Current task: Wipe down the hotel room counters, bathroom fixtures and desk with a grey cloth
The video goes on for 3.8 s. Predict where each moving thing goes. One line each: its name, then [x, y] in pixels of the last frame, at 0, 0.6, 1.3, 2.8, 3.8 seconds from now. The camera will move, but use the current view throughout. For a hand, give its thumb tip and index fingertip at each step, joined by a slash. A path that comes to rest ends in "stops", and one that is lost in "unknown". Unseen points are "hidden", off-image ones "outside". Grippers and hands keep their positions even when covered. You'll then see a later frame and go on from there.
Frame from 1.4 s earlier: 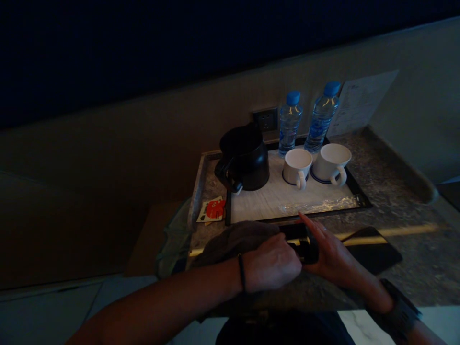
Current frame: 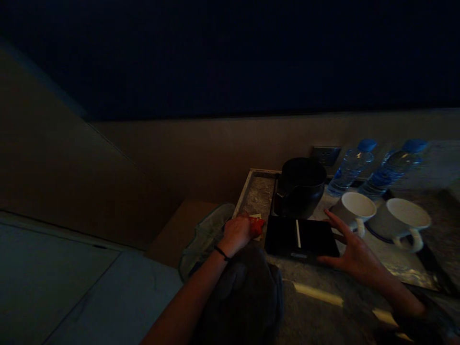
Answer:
red tea packet: [255, 226] [251, 227] [313, 213] [309, 239] [309, 239]
yellow tea packet: hidden hidden hidden [254, 229] [263, 215]
left hand: [255, 231]/[249, 222] [240, 224]/[243, 227] [303, 201]/[308, 203] [264, 214]/[269, 215] [256, 203]/[262, 206]
right hand: [319, 253]/[326, 212] [317, 249]/[326, 210] [314, 246]/[325, 208] [342, 254]/[338, 260] [342, 253]/[334, 242]

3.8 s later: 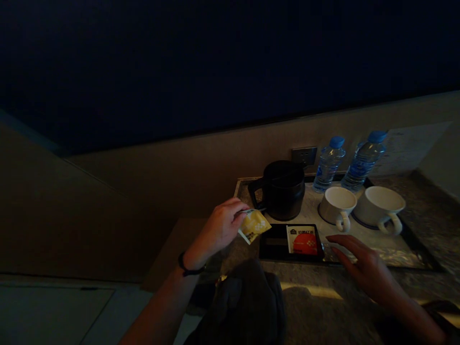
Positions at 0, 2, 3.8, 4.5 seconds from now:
grey cloth: [248, 305] hidden hidden [263, 186]
yellow tea packet: [254, 225] [273, 238] stops
right hand: [335, 250]/[327, 240] [293, 201]/[309, 177] [283, 200]/[300, 174] [295, 207]/[310, 180]

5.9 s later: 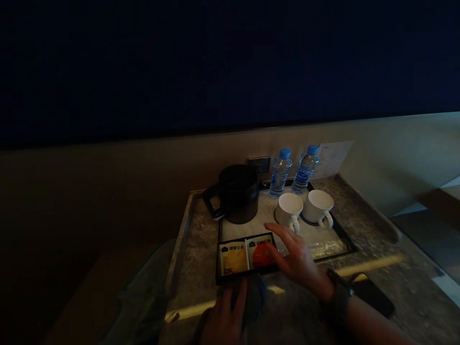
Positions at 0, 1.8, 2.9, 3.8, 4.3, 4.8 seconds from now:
grey cloth: [248, 297] [326, 268] [266, 279] [249, 230] [278, 183] hidden
water bottle with blue cap: [280, 173] [280, 173] [280, 173] [307, 161] hidden hidden
clear plastic-wrapped stirrer: [327, 249] [363, 204] hidden hidden hidden hidden
left hand: [225, 329]/[242, 284] [317, 278]/[323, 259] [243, 321]/[264, 258] [243, 230]/[248, 197] [281, 181]/[280, 183] unknown
right hand: [271, 244]/[266, 228] [364, 225]/[355, 229] [331, 178]/[327, 169] [309, 150]/[305, 140] unknown

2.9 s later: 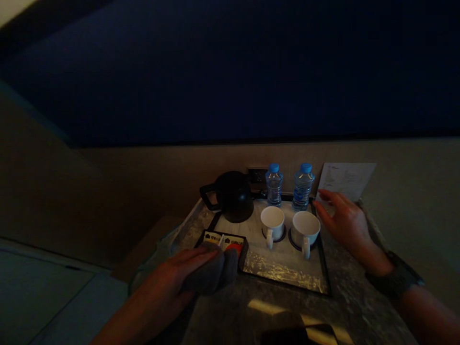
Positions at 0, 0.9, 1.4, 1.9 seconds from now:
grey cloth: [214, 270] [220, 228] [280, 197] hidden
water bottle with blue cap: [274, 185] [290, 180] hidden hidden
left hand: [184, 288]/[219, 253] [215, 226]/[230, 201] [283, 195]/[284, 197] unknown
right hand: [316, 204]/[318, 194] [293, 170]/[294, 159] unknown

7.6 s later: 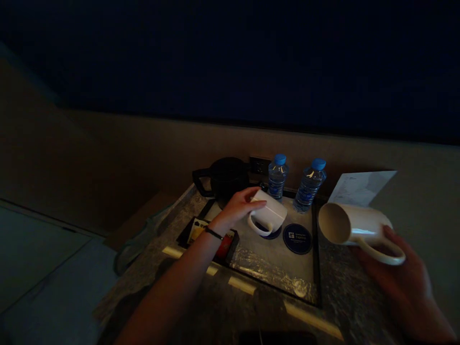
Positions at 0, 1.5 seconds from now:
left hand: [266, 206]/[264, 193] [275, 227]/[278, 201]

